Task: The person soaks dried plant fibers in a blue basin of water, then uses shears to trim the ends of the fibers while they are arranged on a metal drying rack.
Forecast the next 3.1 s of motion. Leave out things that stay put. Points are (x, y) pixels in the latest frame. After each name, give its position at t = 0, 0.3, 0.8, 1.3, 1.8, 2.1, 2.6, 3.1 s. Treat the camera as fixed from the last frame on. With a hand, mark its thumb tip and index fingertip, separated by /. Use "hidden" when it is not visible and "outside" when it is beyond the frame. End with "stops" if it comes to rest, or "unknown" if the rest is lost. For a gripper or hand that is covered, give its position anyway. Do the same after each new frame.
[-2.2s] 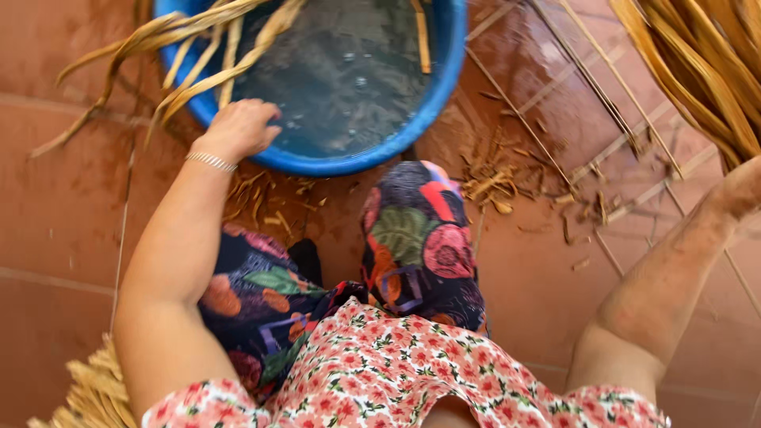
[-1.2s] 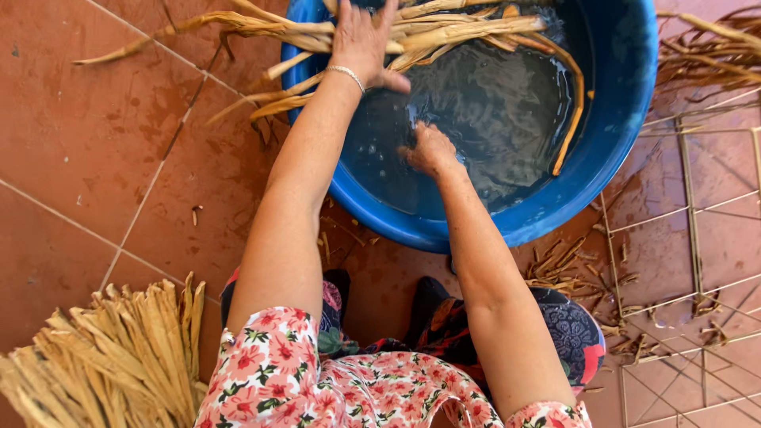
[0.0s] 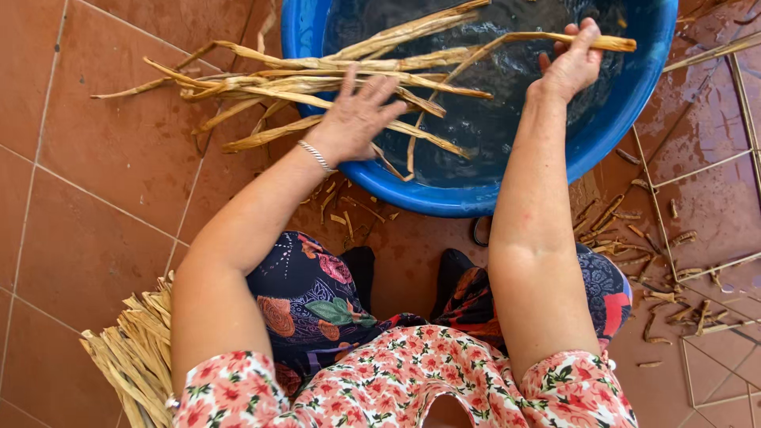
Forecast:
loose handful of pale fiber stalks: (315, 81) (304, 85) (195, 225) stops
small bunch of tan fiber stalks: (511, 42) (497, 72) outside (478, 5) (511, 22) (568, 101) (577, 110) hidden
left hand: (368, 151)/(398, 100) (357, 136)/(368, 105) (501, 17)/outside (475, 12)/(488, 15) (502, 46)/(499, 57) (506, 140)/(494, 142) (434, 138)/(425, 137) (375, 119)/(394, 95)
right hand: (604, 8)/(589, 5) (525, 47)/(535, 45) outside outside outside outside outside unknown

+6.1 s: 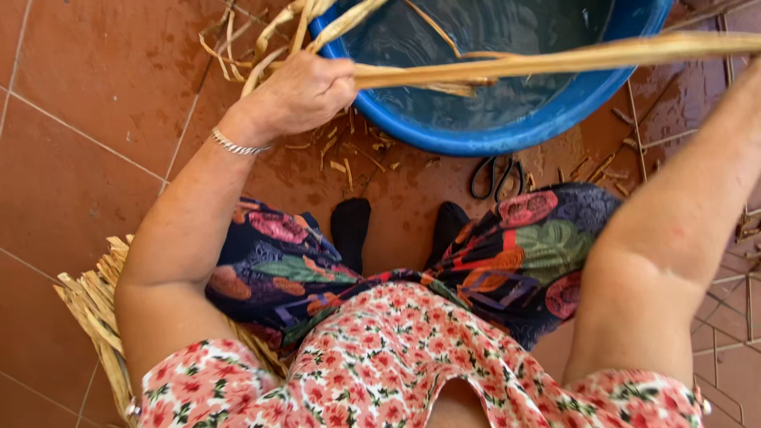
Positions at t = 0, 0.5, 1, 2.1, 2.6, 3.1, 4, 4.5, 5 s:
small bunch of tan fiber stalks: (535, 64) (550, 46) (565, 28) (593, 7) (614, 17) (575, 5) outside outside (604, 47)

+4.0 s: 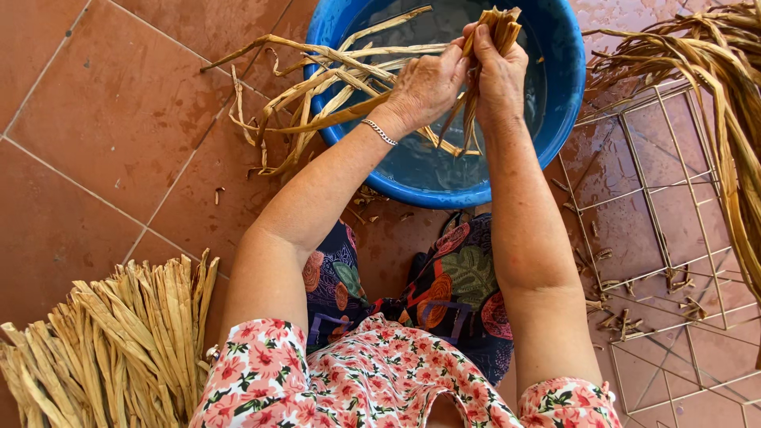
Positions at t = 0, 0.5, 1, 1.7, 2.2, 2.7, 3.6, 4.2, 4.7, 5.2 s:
small bunch of tan fiber stalks: (472, 83) (500, 88) (536, 132) (569, 138) (537, 136) (506, 133) (478, 103) (525, 120) (533, 137) (530, 115)
left hand: (463, 57)/(458, 54) (472, 100)/(462, 106) (407, 154)/(395, 160) (410, 113)/(414, 111) (419, 106)/(421, 101) (464, 56)/(456, 61) (491, 54)/(481, 66) (467, 128)/(455, 134) (399, 147)/(389, 151) (367, 126)/(374, 119)
right hand: (483, 19)/(468, 21) (563, 21)/(550, 26) (693, 84)/(683, 78) (677, 83)/(680, 82) (600, 43)/(586, 56) (523, 46)/(519, 55) (513, 17)/(501, 24) (625, 51)/(611, 55) (672, 104)/(668, 100) (671, 43)/(648, 38)

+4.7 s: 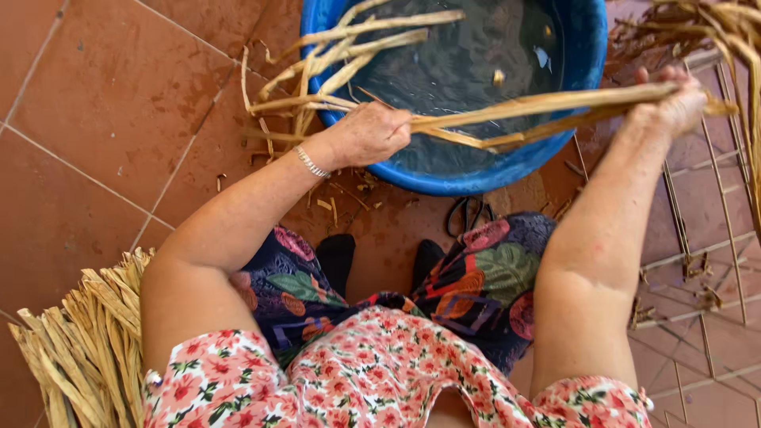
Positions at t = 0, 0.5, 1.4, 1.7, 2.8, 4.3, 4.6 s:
small bunch of tan fiber stalks: (547, 115) (544, 92) (468, 98) (479, 67) (490, 57) (545, 110) (569, 74)
left hand: (402, 130)/(392, 133) (370, 106)/(377, 98) (374, 63)/(377, 53) (436, 53)/(444, 49) (473, 55)/(461, 59) (354, 92)/(349, 98) (403, 96)/(398, 77)
right hand: (703, 76)/(699, 71) (708, 6)/(682, 1) (444, 55)/(448, 56) (483, 14)/(476, 12) outside (730, 80)/(712, 77) (723, 19)/(733, 16)

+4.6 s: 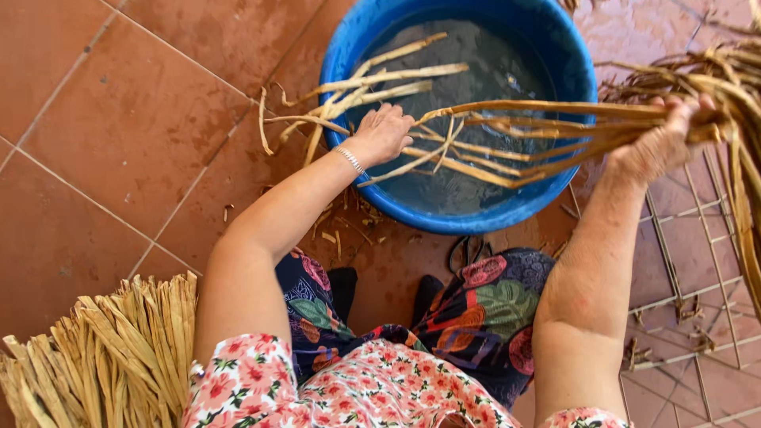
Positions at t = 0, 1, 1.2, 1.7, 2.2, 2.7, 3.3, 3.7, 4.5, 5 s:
small bunch of tan fiber stalks: (565, 131) (487, 160) (475, 160) (483, 157) (494, 132) (477, 122) (510, 129) (518, 145) (534, 171) (531, 177)
left hand: (413, 143)/(408, 125) (425, 110)/(417, 85) (408, 108)/(406, 103) (430, 92)/(431, 87) (501, 87)/(501, 80) (482, 82)/(481, 80) (490, 130)/(482, 127) (483, 156)/(476, 152) (450, 198)/(440, 194) (407, 210)/(397, 208)
right hand: (699, 94)/(707, 92) (479, 106)/(485, 110) (468, 116)/(471, 120) (480, 110)/(479, 112) (518, 75)/(511, 60) (492, 66)/(483, 65) (555, 66)/(549, 70) (591, 80)/(579, 84) (646, 128)/(640, 129) (660, 142)/(655, 143)

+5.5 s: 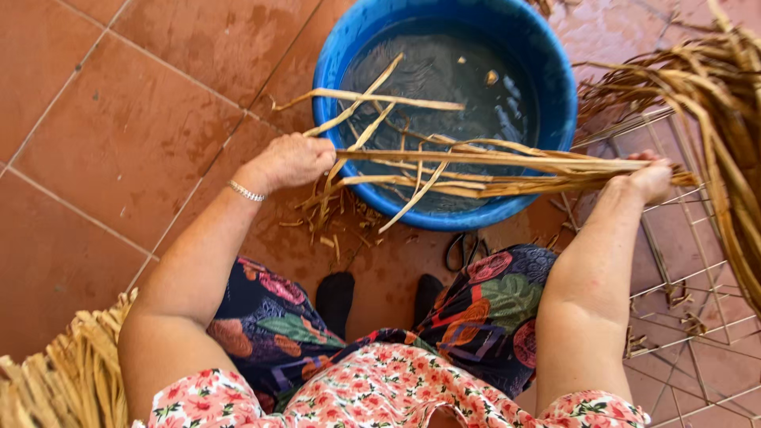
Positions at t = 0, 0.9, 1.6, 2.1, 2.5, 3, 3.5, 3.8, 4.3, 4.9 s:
small bunch of tan fiber stalks: (523, 170) (496, 150) (479, 132) (447, 125) (480, 115) (508, 138) (510, 158) (516, 166) (524, 159) (504, 152)
left hand: (327, 157)/(322, 162) (425, 114)/(432, 93) (465, 108)/(464, 111) (450, 87)/(442, 89) (466, 113)/(457, 113) (460, 158)/(454, 156) (435, 186)/(427, 183) (418, 197)/(410, 195) (360, 184)/(352, 182) (396, 156)/(398, 153)
right hand: (666, 156)/(660, 157) (506, 99)/(519, 94) (490, 82)/(487, 76) (460, 70)/(455, 71) (509, 55)/(512, 57) (581, 75)/(580, 80) (608, 104)/(606, 107) (621, 124)/(620, 126) (695, 113)/(672, 118) (535, 101)/(545, 100)

